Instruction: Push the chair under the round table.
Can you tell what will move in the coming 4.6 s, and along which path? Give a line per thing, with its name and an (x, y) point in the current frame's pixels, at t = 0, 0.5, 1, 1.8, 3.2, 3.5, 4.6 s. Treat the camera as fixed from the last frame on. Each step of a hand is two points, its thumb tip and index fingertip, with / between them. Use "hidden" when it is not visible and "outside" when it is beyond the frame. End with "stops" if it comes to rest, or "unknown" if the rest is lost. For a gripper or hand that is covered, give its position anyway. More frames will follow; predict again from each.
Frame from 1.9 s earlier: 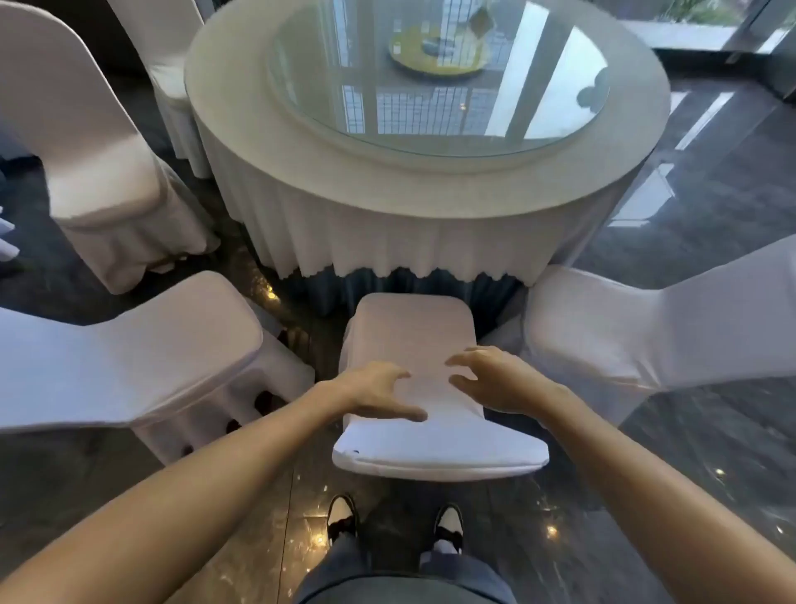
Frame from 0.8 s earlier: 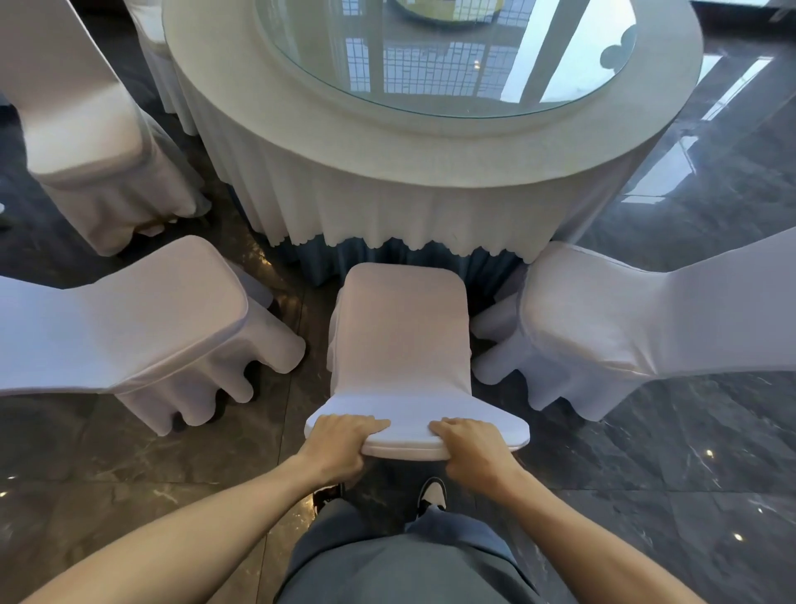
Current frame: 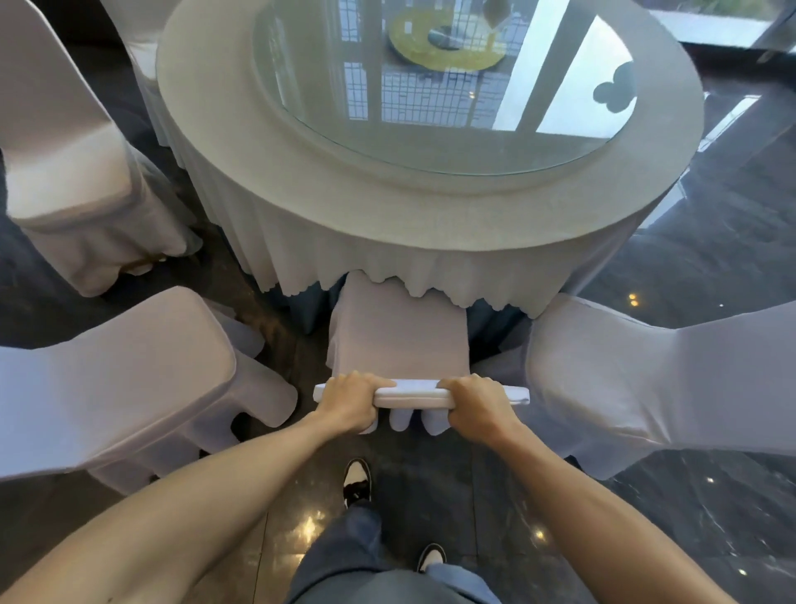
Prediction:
white covered banquet chair: (112, 392) (112, 392) (112, 392) (112, 392) (112, 392) (100, 380) (181, 323)
left hand: (371, 399)/(395, 378) (363, 354)/(387, 334) (368, 370)/(381, 339) (196, 493)/(219, 459) outside outside outside
right hand: (456, 405)/(440, 391) (444, 363)/(431, 347) (432, 374)/(433, 344) (297, 464)/(307, 447) outside outside (27, 381)/(44, 373)

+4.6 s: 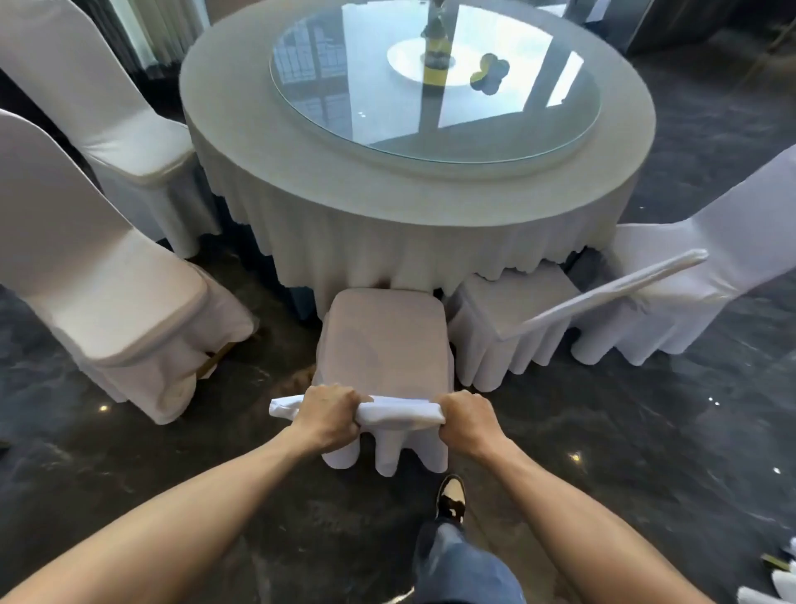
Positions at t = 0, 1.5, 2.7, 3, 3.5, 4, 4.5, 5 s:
white covered banquet chair: (383, 367) (420, 339) (417, 323) (419, 320) (478, 303) stops
left hand: (355, 414)/(368, 402) (466, 364)/(459, 345) (460, 346)/(458, 338) (512, 336)/(502, 330) (684, 273)/(663, 263) outside outside outside
right hand: (452, 419)/(445, 412) (529, 345)/(522, 345) (526, 327)/(513, 324) (553, 327)/(530, 308) (772, 289)/(742, 283) outside outside outside

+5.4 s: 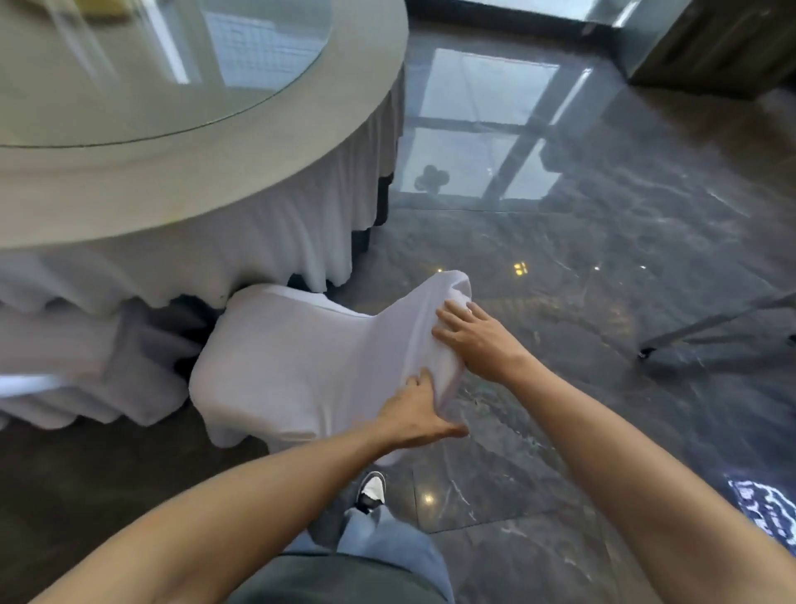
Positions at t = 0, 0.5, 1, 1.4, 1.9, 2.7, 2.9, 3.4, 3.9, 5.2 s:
white covered banquet chair: (342, 367) (335, 367) (279, 334) (241, 318) (229, 329) (228, 330) (222, 330) (219, 332) (226, 334) (226, 328)
left hand: (468, 428)/(423, 373) (425, 420)/(412, 365) (258, 411)/(292, 361) (84, 374)/(122, 357) (34, 382)/(87, 351) outside/(43, 372) outside/(16, 385) outside outside/(11, 380) (62, 406)/(89, 384)
right hand: (469, 353)/(443, 331) (456, 347)/(448, 347) (347, 376)/(335, 362) (191, 366)/(183, 352) (132, 396)/(128, 377) (94, 385)/(98, 382) (89, 390)/(85, 383) (80, 395)/(87, 386) (88, 389)/(97, 380) (178, 384)/(188, 377)

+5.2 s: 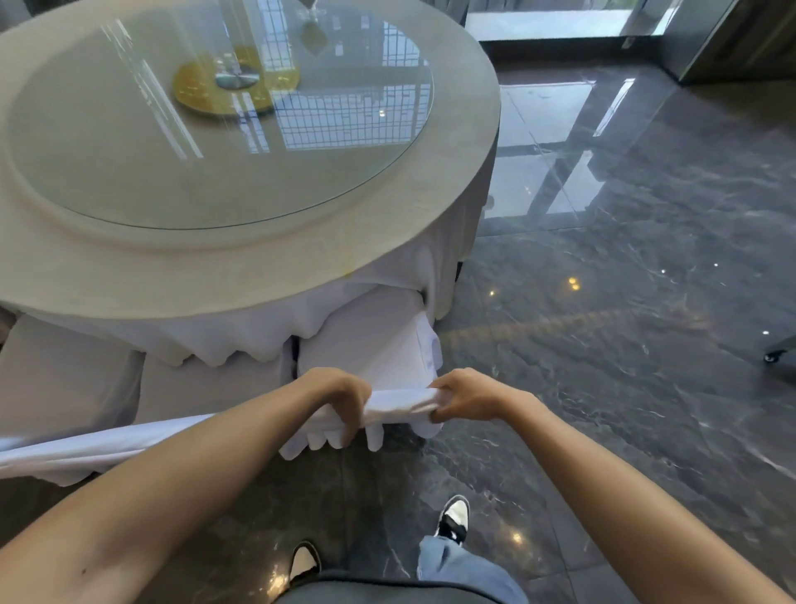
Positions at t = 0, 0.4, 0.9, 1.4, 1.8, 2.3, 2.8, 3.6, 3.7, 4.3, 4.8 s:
white covered banquet chair: (367, 367) (369, 398) (369, 398) (369, 398) hidden hidden hidden hidden hidden hidden hidden
white covered banquet chair: hidden hidden (458, 13) (458, 13) (458, 13) (458, 13) (458, 13) outside outside outside outside
left hand: (353, 442)/(356, 423) (457, 358)/(442, 341) (546, 241)/(521, 221) (594, 122)/(573, 107) (587, 81)/(567, 87) (555, 20)/(542, 28) outside outside outside outside outside
right hand: (437, 416)/(438, 410) (525, 367)/(518, 362) (604, 245)/(601, 224) (624, 125)/(625, 111) (614, 85)/(609, 85) (585, 17)/(578, 21) outside outside outside outside outside

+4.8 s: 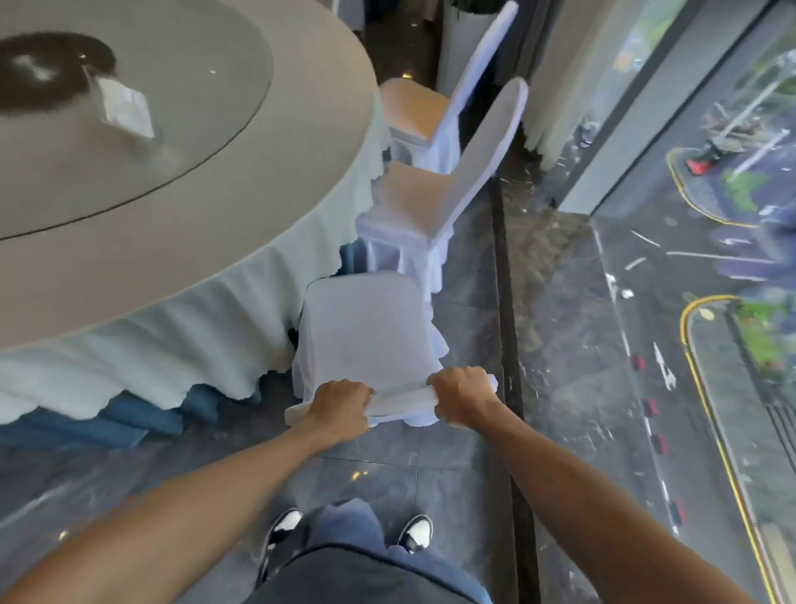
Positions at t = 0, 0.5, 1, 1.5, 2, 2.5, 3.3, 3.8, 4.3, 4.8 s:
white covered banquet chair: (369, 352) (360, 316) (381, 273) (390, 262) (375, 262) (379, 261) (389, 240) stops
white covered banquet chair: (427, 214) (427, 214) (427, 214) (427, 214) (427, 214) (427, 214) (427, 214) (437, 170) (412, 167) (409, 174)
left hand: (361, 415)/(366, 409) (399, 345)/(401, 335) (439, 262)/(436, 255) (459, 241)/(452, 235) (441, 231)/(434, 222) (450, 229)/(443, 224) (519, 133)/(487, 132) (493, 136)/(481, 127) (462, 117)/(456, 115) (465, 119)/(452, 120)
right hand: (447, 399)/(438, 388) (456, 298)/(444, 298) (467, 218)/(451, 221) (471, 199)/(454, 206) (448, 188)/(433, 196) (457, 191)/(437, 194) (503, 103)/(483, 106) (507, 98)/(488, 103) (466, 86)/(457, 92) (468, 88)/(455, 92)

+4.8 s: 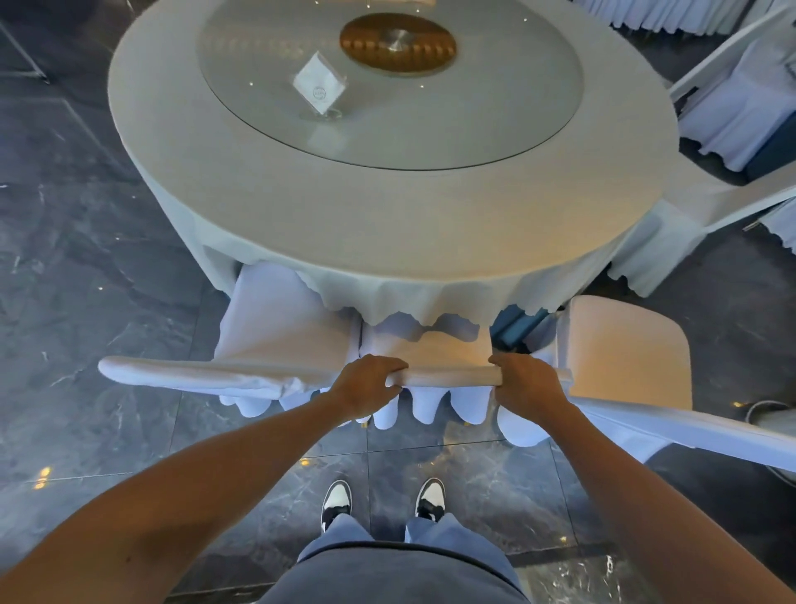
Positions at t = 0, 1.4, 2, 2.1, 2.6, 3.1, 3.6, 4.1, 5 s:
white covered banquet chair: (628, 380) (628, 380) (628, 380) (628, 380) (628, 380) (628, 380) (619, 386) (594, 350) (553, 347)
left hand: (399, 380)/(405, 363) (267, 383)/(277, 379) (464, 351)/(474, 329) (510, 358)/(515, 332) (754, 409)/(743, 349) (787, 455)/(771, 412) (791, 442)/(789, 427) (712, 375)/(734, 374) (680, 364)/(693, 349)
right hand: (498, 381)/(486, 362) (415, 381)/(419, 372) (499, 391)/(504, 367) (554, 388)/(556, 362) outside outside outside outside/(790, 400) (768, 370)/(732, 359)

